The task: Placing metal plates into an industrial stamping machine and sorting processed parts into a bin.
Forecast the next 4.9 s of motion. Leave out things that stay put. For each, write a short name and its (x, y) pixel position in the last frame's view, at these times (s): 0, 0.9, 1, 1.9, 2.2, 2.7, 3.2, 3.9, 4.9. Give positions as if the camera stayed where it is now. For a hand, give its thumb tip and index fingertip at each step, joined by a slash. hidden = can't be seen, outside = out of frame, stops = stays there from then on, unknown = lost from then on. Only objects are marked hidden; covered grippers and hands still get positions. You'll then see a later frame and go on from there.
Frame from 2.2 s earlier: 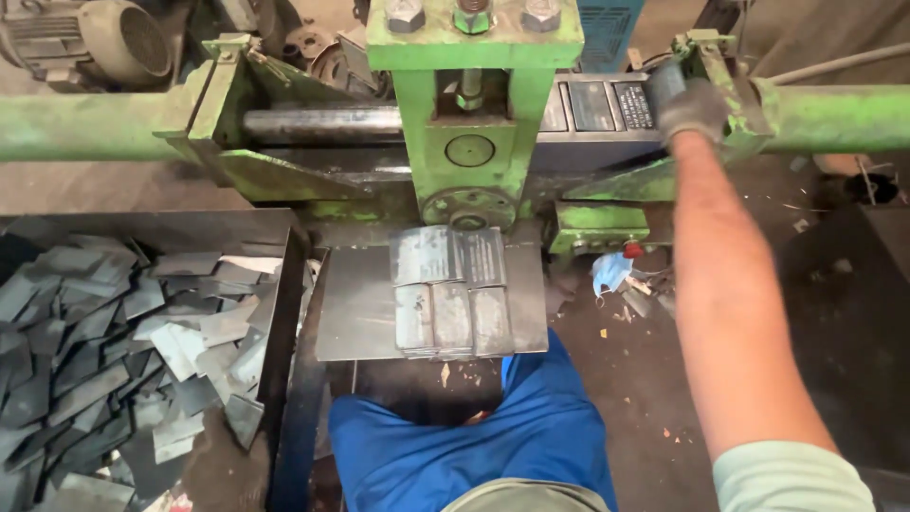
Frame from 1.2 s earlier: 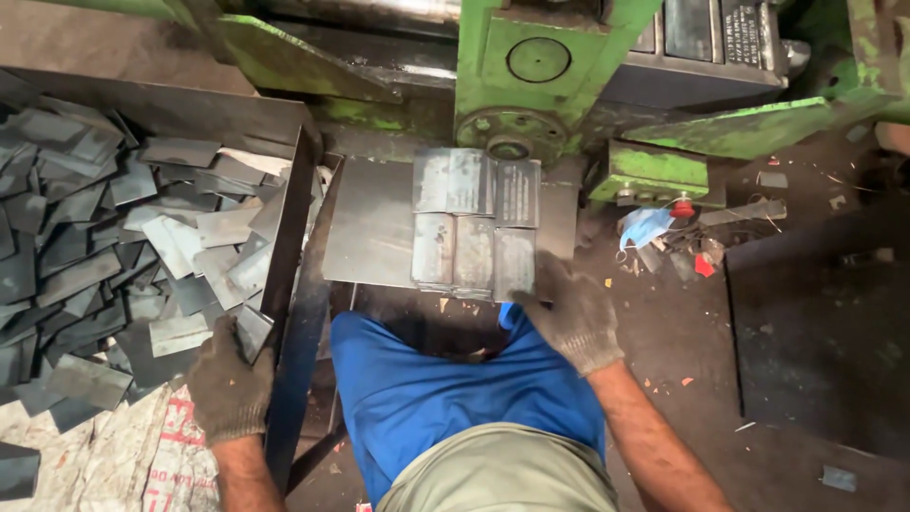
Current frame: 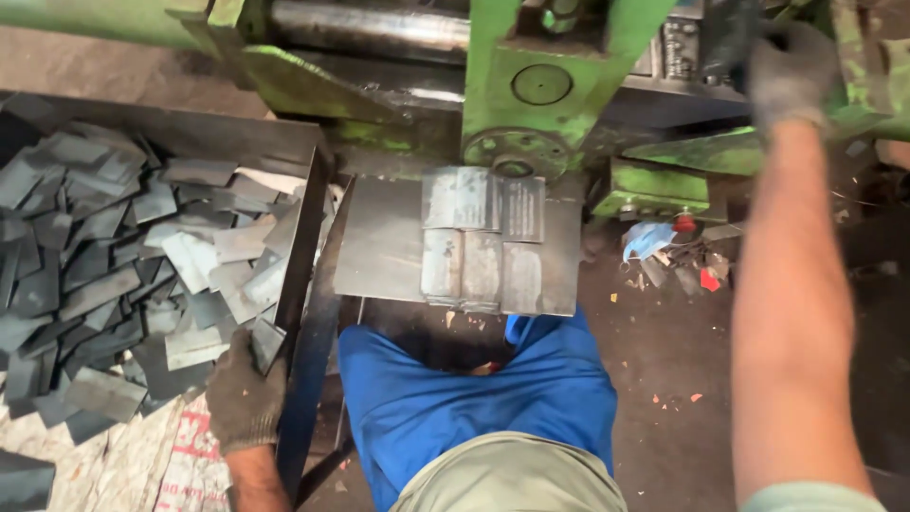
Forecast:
dark stamped metal plate: (725, 43) (475, 277) (474, 274) stops
light stamped metal plate: (643, 60) (643, 60) (643, 60) (643, 60) (643, 60) (660, 85) (677, 108) (435, 270) (442, 266)
small stack of blank metal plates: (266, 343) (264, 350) (263, 350) (266, 348) (263, 347) (269, 349) (270, 353) (387, 270) (391, 246)
left hand: (279, 361)/(244, 331) (275, 364)/(245, 339) (276, 362)/(244, 336) (277, 359)/(246, 336) (276, 360)/(245, 332) (280, 362)/(251, 337) (276, 369)/(243, 342) (403, 270)/(401, 255) (408, 242)/(397, 229)
right hand: (756, 58)/(749, 36) (476, 315)/(485, 271) (474, 322)/(485, 273) (481, 308)/(480, 276) (553, 222)/(573, 203) (622, 46)/(633, 52) (681, 148)/(681, 151) (445, 295)/(450, 276) (455, 255)/(460, 233)

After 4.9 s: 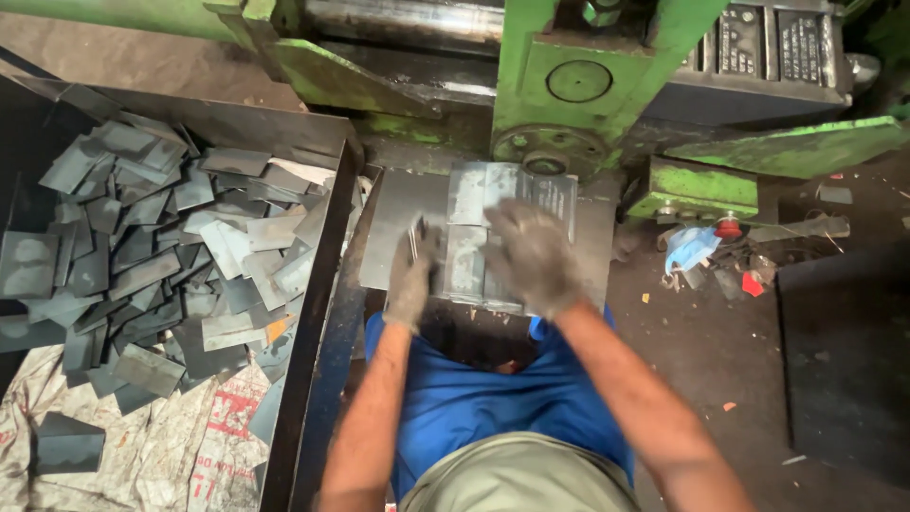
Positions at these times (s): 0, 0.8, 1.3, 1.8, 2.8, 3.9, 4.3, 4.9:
small stack of blank metal plates: (417, 239) (432, 199) (527, 325) (828, 111) (816, 43) (804, 48) (756, 39) (707, 49)
left hand: (433, 236)/(423, 221) (451, 200)/(440, 191) (544, 354)/(558, 318) (516, 349)/(535, 341) (514, 343)/(531, 340) (516, 346)/(532, 344) (511, 344)/(528, 342) (508, 342)/(526, 339)
right hand: (481, 250)/(486, 227) (499, 235)/(500, 198) (547, 389)/(547, 294) (782, 170)/(879, 43) (811, 102)/outside (793, 101)/outside (755, 85)/outside (693, 76)/(701, 26)

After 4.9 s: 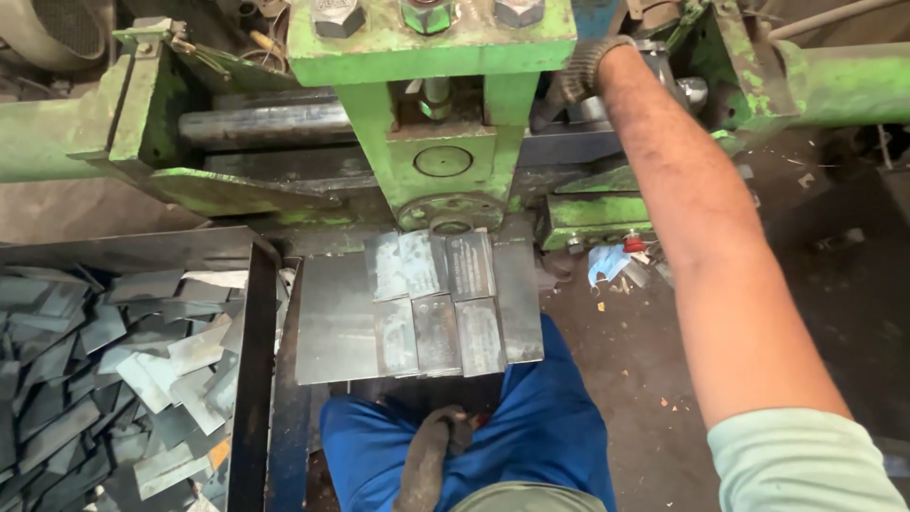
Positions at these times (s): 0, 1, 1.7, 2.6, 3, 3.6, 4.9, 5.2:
small stack of blank metal plates: (547, 100) hidden (527, 92) (527, 92) (527, 92) hidden hidden hidden
left hand: (440, 427)/(462, 416) (439, 426)/(458, 415) (436, 428)/(455, 418) (402, 442)/(405, 425) (404, 457)/(406, 438) (288, 486)/(268, 465) (155, 396)/(143, 401) (160, 395)/(138, 408)
right hand: (540, 129)/(537, 81) (520, 102)/(529, 78) (614, 85)/(617, 69) (563, 265)/(583, 245) (562, 252)/(589, 236) (540, 314)/(543, 294) (496, 319)/(519, 291) (493, 319)/(513, 289)

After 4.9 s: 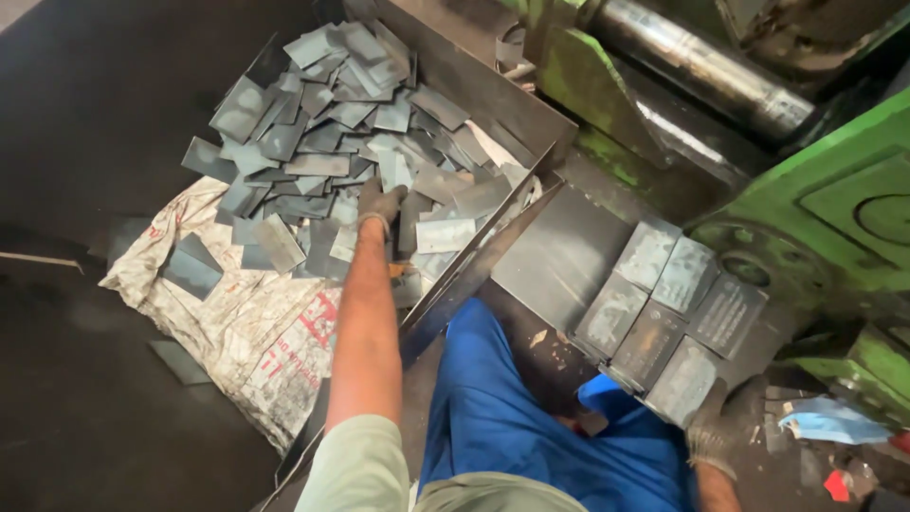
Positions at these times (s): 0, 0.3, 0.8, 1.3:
dark rectangular metal plate: (412, 222) (407, 225) (344, 289) (338, 291)
left hand: (404, 189)/(389, 183) (408, 191)/(383, 186) (350, 249)/(329, 222) (358, 319)/(309, 279)

